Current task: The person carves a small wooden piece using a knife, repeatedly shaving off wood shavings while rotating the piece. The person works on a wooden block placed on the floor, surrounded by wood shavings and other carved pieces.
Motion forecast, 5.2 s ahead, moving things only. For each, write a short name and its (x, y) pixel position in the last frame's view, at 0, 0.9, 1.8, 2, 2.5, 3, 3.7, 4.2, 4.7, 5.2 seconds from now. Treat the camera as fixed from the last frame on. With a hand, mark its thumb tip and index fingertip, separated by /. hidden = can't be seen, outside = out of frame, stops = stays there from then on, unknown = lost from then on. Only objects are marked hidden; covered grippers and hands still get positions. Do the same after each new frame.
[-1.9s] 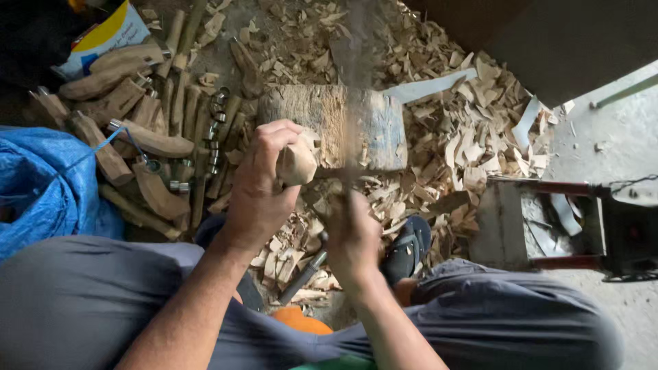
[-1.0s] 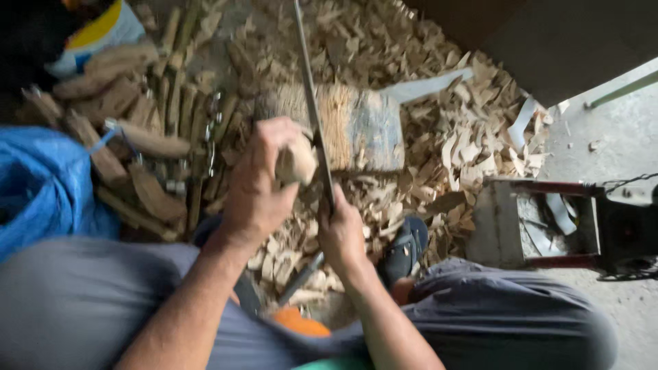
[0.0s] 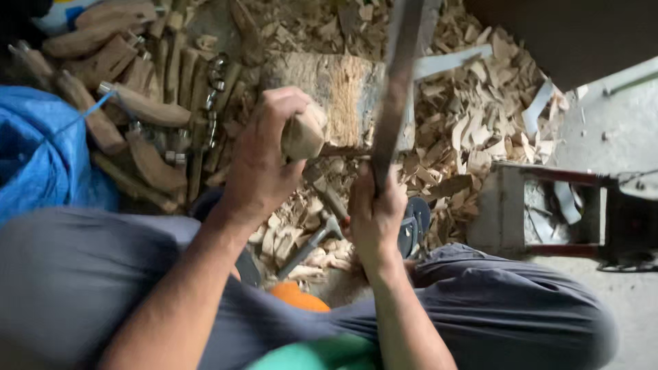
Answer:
curved wooden handle with metal ferrule: (305, 132) (301, 153) (304, 154) (301, 149) (301, 148) (292, 138) (282, 157) (280, 155) (297, 139) (297, 149)
long knife with red-brown handle: (392, 108) (377, 114) (327, 121) (348, 119) (341, 125) (351, 143) (339, 152) (344, 153) (346, 136) (340, 153)
left hand: (308, 156)/(300, 124) (306, 160)/(302, 129) (312, 159)/(305, 131) (309, 157)/(305, 131) (310, 157)/(302, 125) (273, 151)/(243, 93) (245, 150)/(259, 108) (246, 144)/(263, 100) (317, 154)/(286, 105) (320, 156)/(295, 109)
right hand: (365, 196)/(361, 199) (343, 195)/(339, 190) (336, 196)/(334, 190) (347, 202)/(344, 201) (337, 185)/(333, 188) (345, 199)/(342, 186) (328, 196)/(326, 193) (329, 198)/(326, 190) (347, 198)/(346, 200) (351, 195)/(348, 190)

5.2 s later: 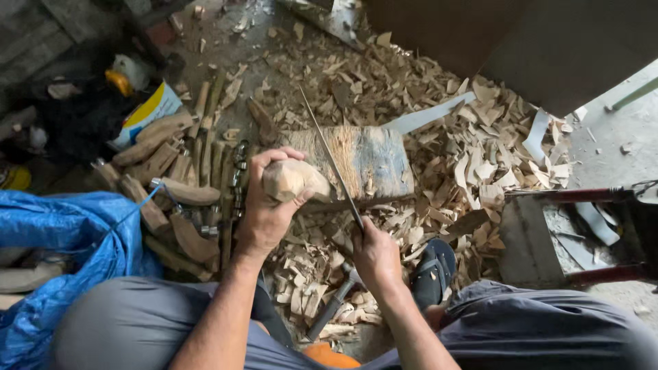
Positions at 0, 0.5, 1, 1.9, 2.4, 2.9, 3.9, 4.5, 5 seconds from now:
curved wooden handle with metal ferrule: (294, 181) (291, 177) (272, 174) (266, 183) (278, 195) (274, 191) (282, 172) (284, 169) (280, 167)
long knife with red-brown handle: (342, 183) (349, 188) (337, 184) (341, 185) (340, 182) (341, 183) (326, 158) (330, 153) (327, 163)
left hand: (315, 185)/(289, 149) (261, 173)/(256, 141) (237, 160)/(259, 143) (232, 166)/(241, 150) (241, 157)/(256, 155) (227, 157)/(238, 142) (297, 173)/(274, 148) (299, 175)/(279, 151) (299, 170)/(275, 140)
right hand: (356, 220)/(354, 216) (353, 226)/(351, 220) (339, 229)/(341, 218) (339, 227)/(342, 218) (338, 230)/(344, 219) (343, 224)/(342, 220) (343, 216)/(341, 212) (333, 219)/(328, 214) (337, 221)/(330, 220)

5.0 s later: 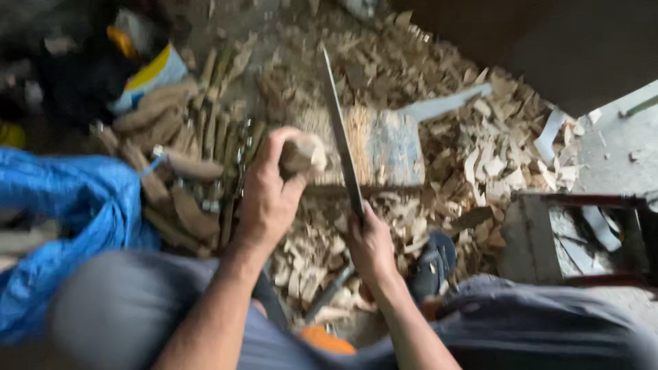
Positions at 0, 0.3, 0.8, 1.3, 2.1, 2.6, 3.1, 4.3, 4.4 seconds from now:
curved wooden handle with metal ferrule: (305, 155) (311, 152) (306, 160) (309, 157) (314, 142) (322, 151) (297, 150) (307, 165) (302, 163)
long knife with red-brown handle: (345, 154) (330, 143) (343, 147) (356, 146) (337, 143) (345, 146) (369, 153) (367, 169) (369, 164)
left hand: (324, 159)/(303, 126) (320, 165)/(303, 132) (322, 166)/(300, 135) (321, 163)/(303, 133) (328, 156)/(310, 120) (325, 164)/(313, 128) (315, 161)/(279, 133) (303, 170)/(279, 131) (308, 171)/(284, 134)
right hand: (351, 214)/(345, 213) (348, 209)/(343, 204) (355, 205)/(352, 205) (353, 217)/(349, 216) (353, 199)/(352, 201) (356, 204)/(356, 200) (365, 208)/(364, 207) (368, 219)/(365, 216) (370, 217)/(368, 215)

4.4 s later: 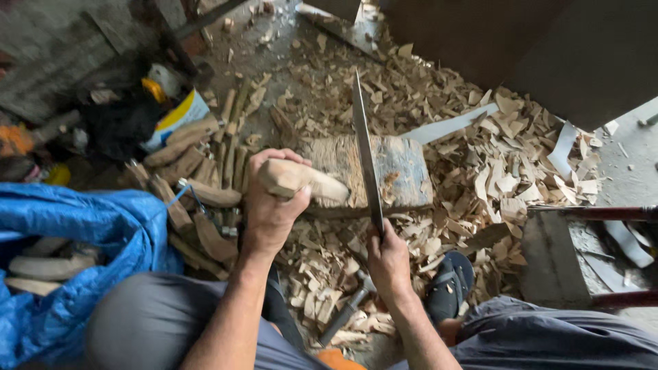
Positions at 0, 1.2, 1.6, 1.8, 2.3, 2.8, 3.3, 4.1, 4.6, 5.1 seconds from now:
curved wooden handle with metal ferrule: (302, 182) (297, 177) (298, 185) (302, 194) (300, 184) (306, 191) (304, 188) (296, 183) (300, 191) (344, 201)
long knife with red-brown handle: (370, 180) (326, 161) (344, 171) (353, 173) (340, 173) (345, 169) (337, 164) (367, 176) (377, 168) (447, 155)
left hand: (308, 190)/(285, 157) (315, 194)/(296, 159) (313, 193)/(294, 158) (314, 203)/(297, 169) (319, 192)/(298, 157) (318, 200)/(302, 169) (317, 195)/(302, 157) (268, 180)/(274, 155) (275, 181)/(293, 163) (322, 189)/(315, 165)
right hand: (374, 232)/(373, 229) (346, 225)/(344, 221) (355, 230)/(350, 224) (356, 242)/(349, 239) (353, 228)/(348, 229) (354, 237)/(352, 236) (355, 221)/(351, 219) (361, 227)/(356, 228) (354, 234)/(354, 231) (369, 239)/(381, 208)

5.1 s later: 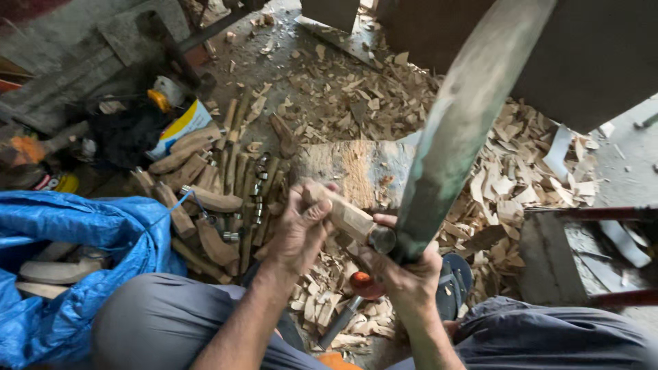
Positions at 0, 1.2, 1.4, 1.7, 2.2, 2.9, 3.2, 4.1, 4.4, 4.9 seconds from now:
curved wooden handle with metal ferrule: (344, 216) (335, 220) (331, 210) (317, 203) (312, 197) (311, 197) (309, 192) (308, 194) (317, 193) (314, 200)
long knife with red-brown handle: (442, 170) (442, 172) (436, 173) (400, 183) (358, 173) (364, 177) (348, 171) (352, 188) (354, 193) (370, 185)
left hand: (323, 205)/(317, 181) (310, 194)/(300, 183) (294, 192)/(297, 174) (316, 205)/(301, 172) (323, 211)/(298, 182) (321, 209)/(296, 184) (320, 209)/(294, 180) (324, 197)/(300, 177) (328, 207)/(304, 178) (328, 202)/(302, 178)
right hand: (368, 253)/(380, 222) (386, 253)/(388, 224) (388, 240)/(388, 219) (380, 235)/(374, 230) (361, 249)/(356, 238) (363, 250)/(359, 241) (358, 245)/(353, 237) (360, 244)/(357, 239) (355, 236)/(352, 233) (371, 238)/(367, 234)

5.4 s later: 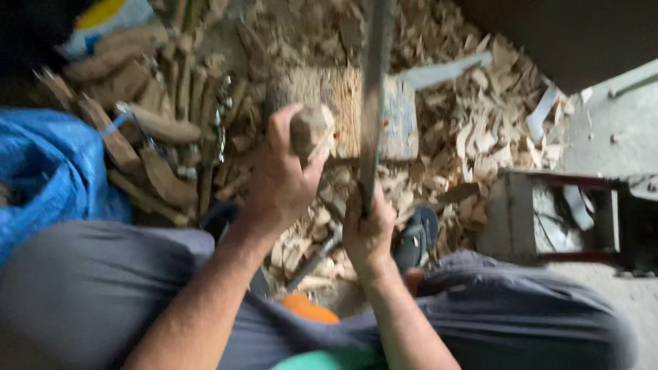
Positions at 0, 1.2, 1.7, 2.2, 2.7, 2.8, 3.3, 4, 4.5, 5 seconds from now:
curved wooden handle with metal ferrule: (311, 131) (298, 120) (296, 118) (258, 139) (287, 131) (290, 132) (299, 126) (313, 138) (316, 165) (314, 164)
long knife with red-brown handle: (371, 118) (349, 147) (346, 151) (348, 150) (346, 150) (347, 151) (350, 151) (352, 156) (348, 132) (348, 121)
left hand: (321, 146)/(300, 108) (322, 138)/(298, 102) (273, 123)/(290, 97) (240, 109)/(266, 110) (255, 111)/(304, 114) (256, 111)/(307, 118) (270, 119)/(306, 114) (297, 132)/(322, 126) (310, 144)/(327, 159) (305, 156)/(325, 173)
right hand: (353, 195)/(348, 196) (346, 188)/(346, 181) (336, 188)/(336, 185) (337, 188)/(337, 185) (333, 187)/(332, 183) (335, 188)/(333, 182) (340, 188)/(340, 180) (345, 182)/(342, 182) (355, 197)/(353, 186) (355, 197)/(356, 194)

